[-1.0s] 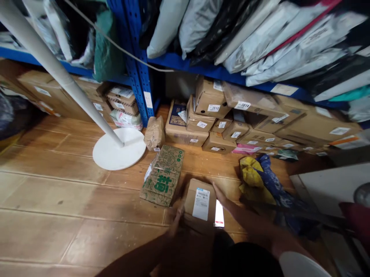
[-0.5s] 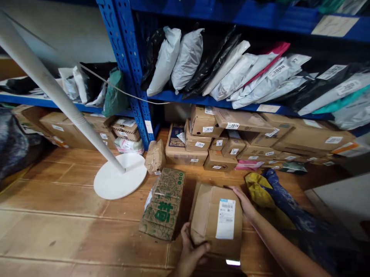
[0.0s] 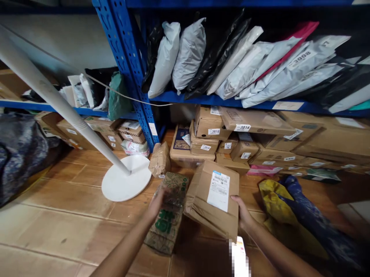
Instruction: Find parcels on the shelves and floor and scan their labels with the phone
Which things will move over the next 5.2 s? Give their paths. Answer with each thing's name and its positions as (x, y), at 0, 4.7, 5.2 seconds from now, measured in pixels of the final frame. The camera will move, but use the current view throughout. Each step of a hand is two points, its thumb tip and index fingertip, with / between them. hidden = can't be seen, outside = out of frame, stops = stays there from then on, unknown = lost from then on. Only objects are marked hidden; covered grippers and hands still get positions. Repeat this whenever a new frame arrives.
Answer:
brown cardboard box with white shipping label: (213, 199) (180, 120) (180, 120)
smartphone: (239, 259) (239, 259) (249, 246)
flat dark blue package: (182, 138) (159, 129) hidden
left hand: (166, 189)/(171, 191) (168, 135)/(160, 126) (159, 197)/(161, 192)

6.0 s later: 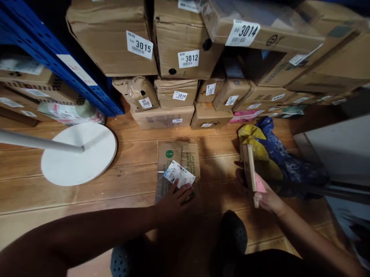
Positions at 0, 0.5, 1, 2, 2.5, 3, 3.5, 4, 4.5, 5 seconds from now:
green-printed cardboard box: (178, 173) (164, 171) (161, 171) (162, 168) stops
smartphone: (250, 175) (220, 176) (205, 185) (185, 165) stops
left hand: (185, 211)/(195, 199) (146, 189)/(159, 178) (154, 186)/(161, 181) (150, 209)/(163, 172) stops
right hand: (255, 194)/(238, 166) (234, 198)/(208, 167) (217, 168)/(197, 170) (189, 165)/(186, 160) (186, 175)/(186, 162) (189, 163)/(185, 161) (187, 173)/(186, 162) (188, 170)/(186, 162) (188, 168)/(186, 162) (188, 167)/(186, 162)

